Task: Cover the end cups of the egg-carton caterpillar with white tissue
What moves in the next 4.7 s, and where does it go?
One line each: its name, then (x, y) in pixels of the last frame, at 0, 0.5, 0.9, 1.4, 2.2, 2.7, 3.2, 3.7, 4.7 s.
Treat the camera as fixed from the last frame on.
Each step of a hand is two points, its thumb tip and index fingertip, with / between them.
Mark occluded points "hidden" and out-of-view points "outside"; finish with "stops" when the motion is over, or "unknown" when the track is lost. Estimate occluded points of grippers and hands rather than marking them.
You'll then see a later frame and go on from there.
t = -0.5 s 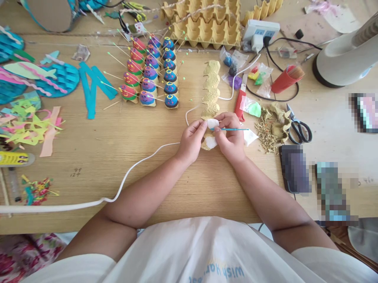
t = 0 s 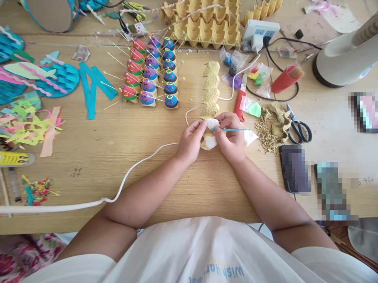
thin blue craft tool: (231, 130) (235, 124) (232, 124) (230, 122) (230, 122) (229, 122) (229, 126) (230, 126) (232, 122)
left hand: (208, 116)/(208, 123) (202, 111)/(208, 113) (205, 113)/(211, 110) (206, 114)/(212, 111) (206, 113)/(212, 110) (205, 113)/(212, 109) (203, 113)/(212, 108) (204, 115)/(212, 113) (208, 115)/(211, 121)
right hand: (216, 124)/(220, 127) (227, 117)/(227, 121) (221, 119)/(224, 121) (221, 116)/(223, 121) (220, 117)/(224, 122) (218, 117)/(223, 122) (216, 120)/(220, 123) (218, 120)/(221, 125) (224, 116)/(227, 122)

